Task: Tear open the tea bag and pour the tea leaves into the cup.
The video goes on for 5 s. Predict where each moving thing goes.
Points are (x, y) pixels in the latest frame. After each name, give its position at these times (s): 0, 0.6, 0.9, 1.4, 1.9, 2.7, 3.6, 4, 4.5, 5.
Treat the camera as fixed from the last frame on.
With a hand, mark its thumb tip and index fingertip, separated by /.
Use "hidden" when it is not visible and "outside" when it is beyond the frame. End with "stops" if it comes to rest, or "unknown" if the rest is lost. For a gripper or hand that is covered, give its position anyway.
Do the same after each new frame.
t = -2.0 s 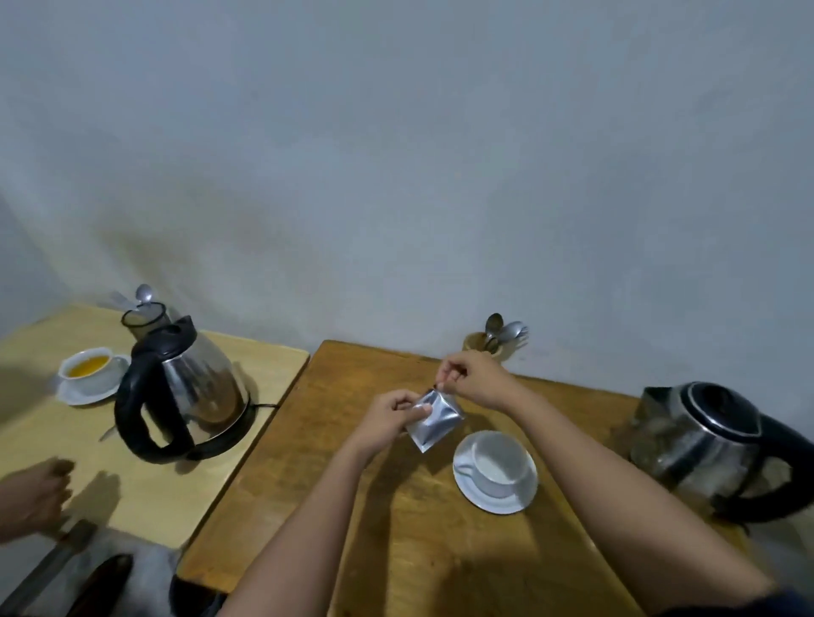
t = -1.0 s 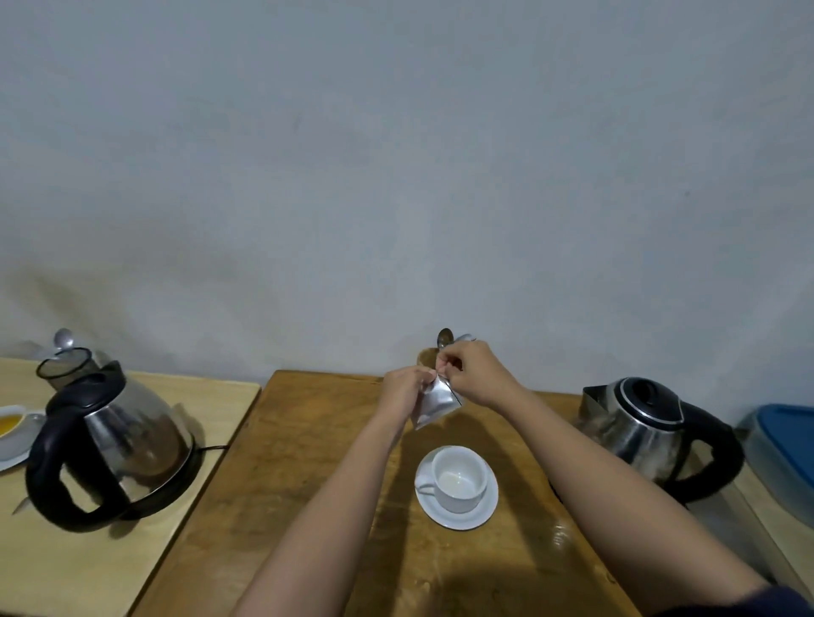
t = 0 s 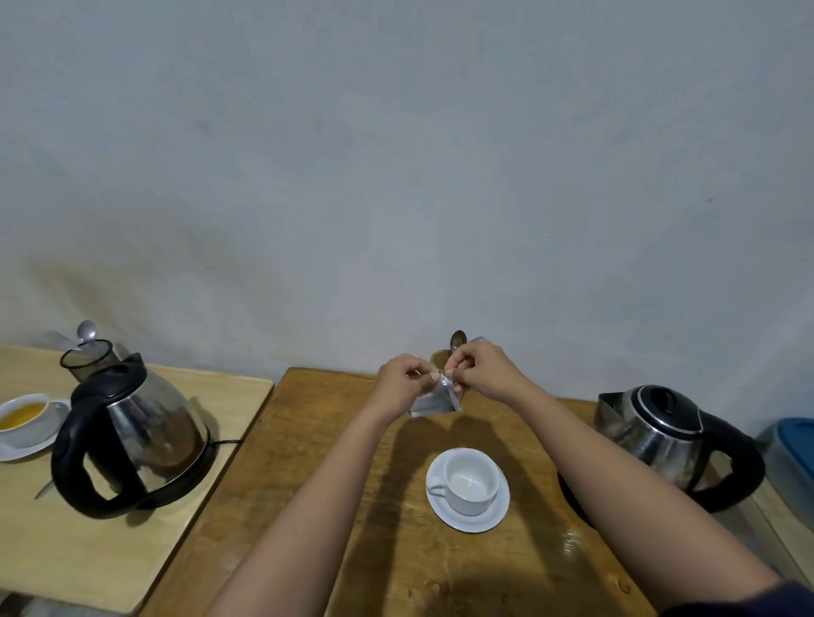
silver foil tea sachet: (435, 397) (432, 401) (427, 392) (392, 386) (360, 386) (330, 452) (487, 440) (499, 464) (490, 468) (481, 462)
narrow silver foil strip: hidden hidden hidden (411, 377) (415, 401) (367, 546) hidden hidden hidden hidden
left hand: (435, 374)/(437, 374) (433, 373)/(440, 382) (420, 369)/(429, 374) (386, 355)/(397, 360) (347, 359)/(357, 361) (310, 435)/(316, 430) (474, 440)/(476, 429) (487, 460)/(493, 445) (478, 455)/(481, 455) (469, 457)/(468, 458)
right hand: (455, 372)/(450, 376) (448, 370)/(441, 379) (437, 365)/(430, 368) (422, 383)/(419, 390) (422, 389)/(418, 395) (377, 521)/(369, 517) (507, 444)/(507, 442) (523, 457)/(513, 459) (502, 451)/(497, 453) (504, 449)/(490, 459)

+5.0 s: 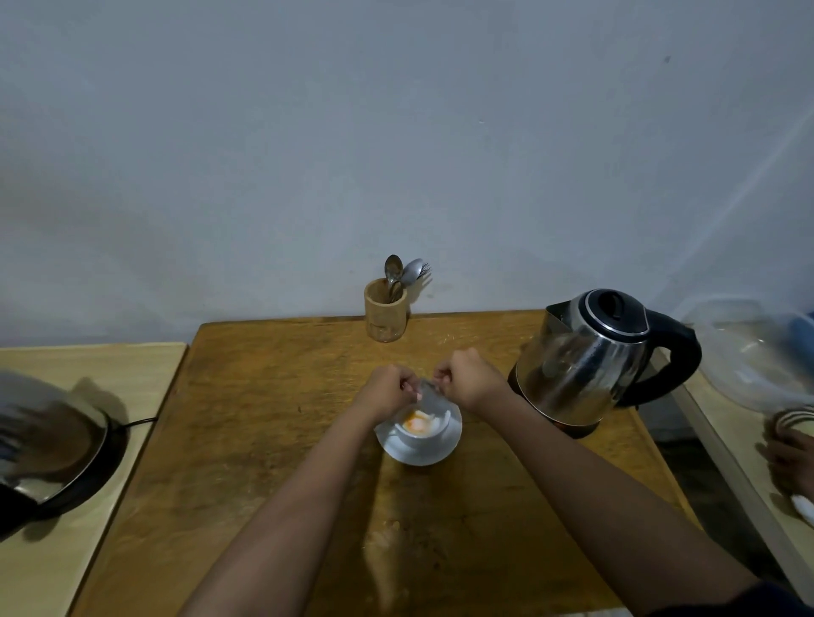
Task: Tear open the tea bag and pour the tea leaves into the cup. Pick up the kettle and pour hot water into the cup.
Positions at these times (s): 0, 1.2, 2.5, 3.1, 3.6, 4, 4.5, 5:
silver foil tea sachet: (430, 398) (422, 394) (357, 407) (331, 510) (333, 506) (303, 503) stops
left hand: (416, 394)/(416, 395) (411, 389)/(414, 387) (335, 399)/(338, 394) (306, 515)/(308, 499) (312, 482)/(317, 464) (375, 416)/(384, 423) (381, 417)/(390, 423) (382, 415)/(391, 421)
right hand: (452, 381)/(438, 393) (433, 393)/(430, 404) (370, 407)/(371, 402) (339, 501)/(335, 498) (369, 439)/(364, 434) (648, 307)/(641, 301) (718, 347)/(682, 349) (692, 326)/(666, 348)

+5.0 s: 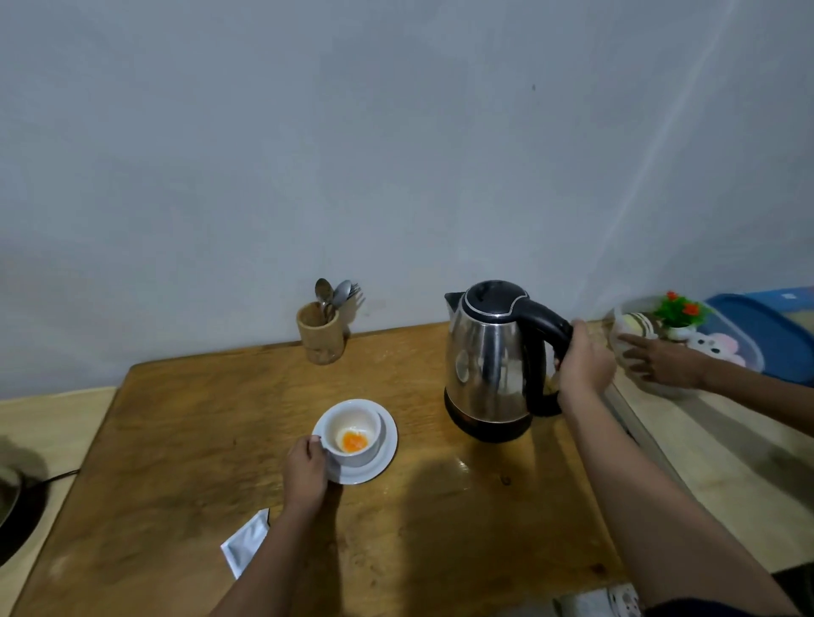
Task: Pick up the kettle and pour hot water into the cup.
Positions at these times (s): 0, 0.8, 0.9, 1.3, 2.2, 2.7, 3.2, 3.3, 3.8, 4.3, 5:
steel electric kettle with black handle: (495, 357) (422, 392) (418, 388) (414, 380) (412, 374) (412, 368) (406, 363) (407, 364) (412, 366) stops
right hand: (577, 321)/(556, 343) (388, 310)/(412, 343) (375, 310)/(402, 340) (358, 309)/(384, 333) (348, 308)/(371, 326) (341, 306)/(363, 325) (332, 306)/(352, 318) (333, 306)/(353, 320) (340, 304)/(362, 325) (343, 307)/(366, 328) (335, 308)/(354, 322)

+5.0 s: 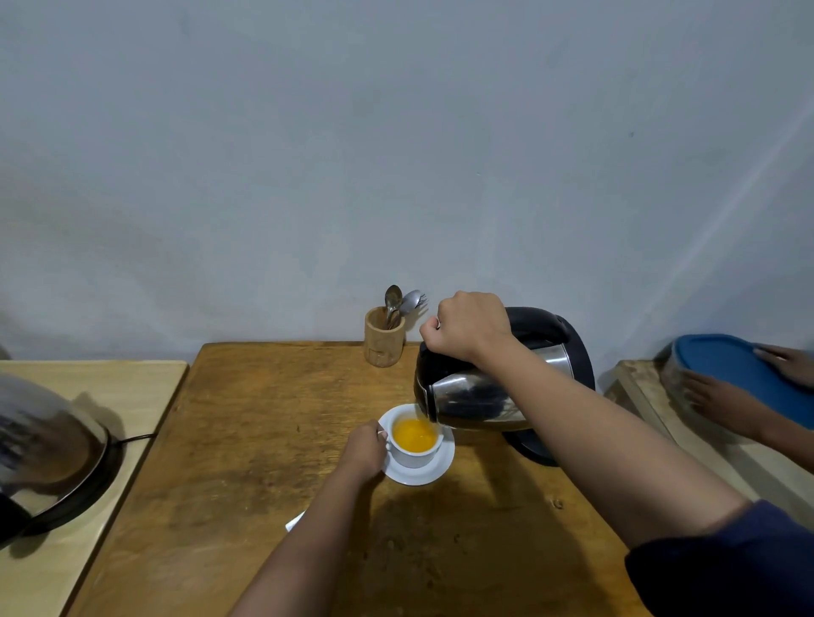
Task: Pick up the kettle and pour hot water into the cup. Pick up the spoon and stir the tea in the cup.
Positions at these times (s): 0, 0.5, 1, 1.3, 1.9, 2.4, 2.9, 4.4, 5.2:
steel electric kettle with black handle: (500, 374) (491, 374) (494, 374) (495, 374) (506, 408) (578, 380) (590, 382) (562, 394) (580, 389)
right hand: (435, 314)/(457, 329) (422, 315)/(444, 329) (426, 314)/(446, 325) (425, 312)/(449, 324) (518, 314)/(532, 344) (695, 365)/(670, 376) (710, 379)/(688, 387) (682, 384)/(668, 390) (568, 282)/(557, 277)

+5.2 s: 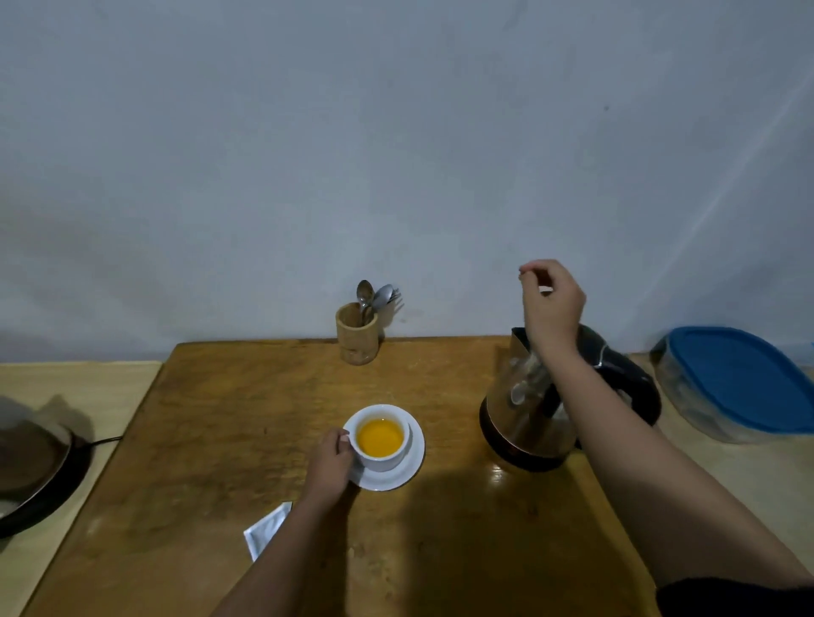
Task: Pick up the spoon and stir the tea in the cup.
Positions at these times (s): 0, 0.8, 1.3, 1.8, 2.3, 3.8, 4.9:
metal spoon: (364, 300) (362, 298) (350, 276) (370, 283) (398, 432) (373, 419) (365, 425)
right hand: (531, 275)/(519, 270) (359, 313)/(351, 321) (344, 282)/(345, 292) (380, 290)/(385, 303) (424, 422)/(424, 429) (367, 396)/(370, 409) (365, 410)/(366, 415)

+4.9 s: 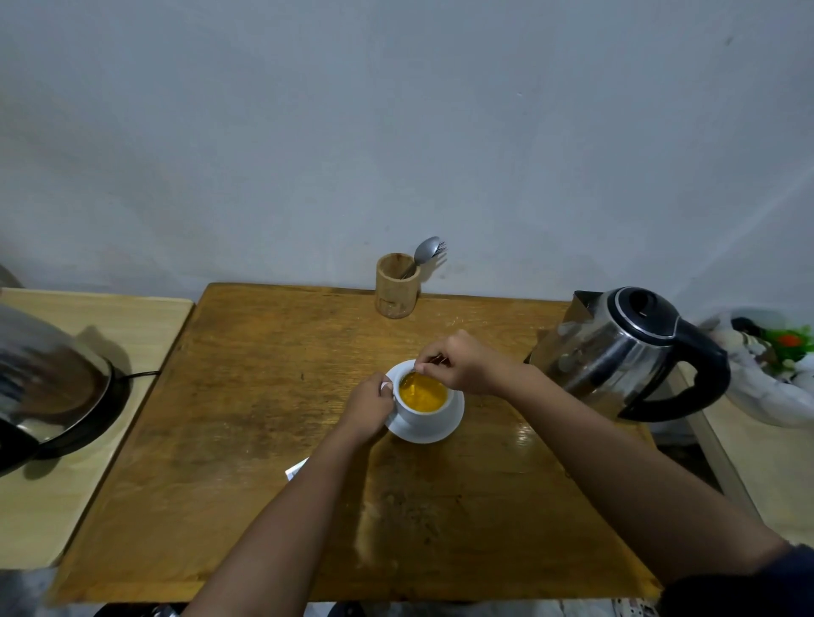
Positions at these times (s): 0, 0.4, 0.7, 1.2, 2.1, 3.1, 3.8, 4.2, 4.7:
metal spoon: (416, 379) (419, 393) (436, 388) (417, 386) (430, 386) (438, 392) (436, 397) (448, 370) (447, 377)
right hand: (418, 365)/(416, 370) (413, 372)/(415, 384) (427, 372)/(429, 379) (415, 378)/(416, 383) (447, 345)/(437, 370) (443, 358)/(443, 376) (435, 378)/(433, 392) (454, 365)/(447, 364) (463, 364)/(453, 367)

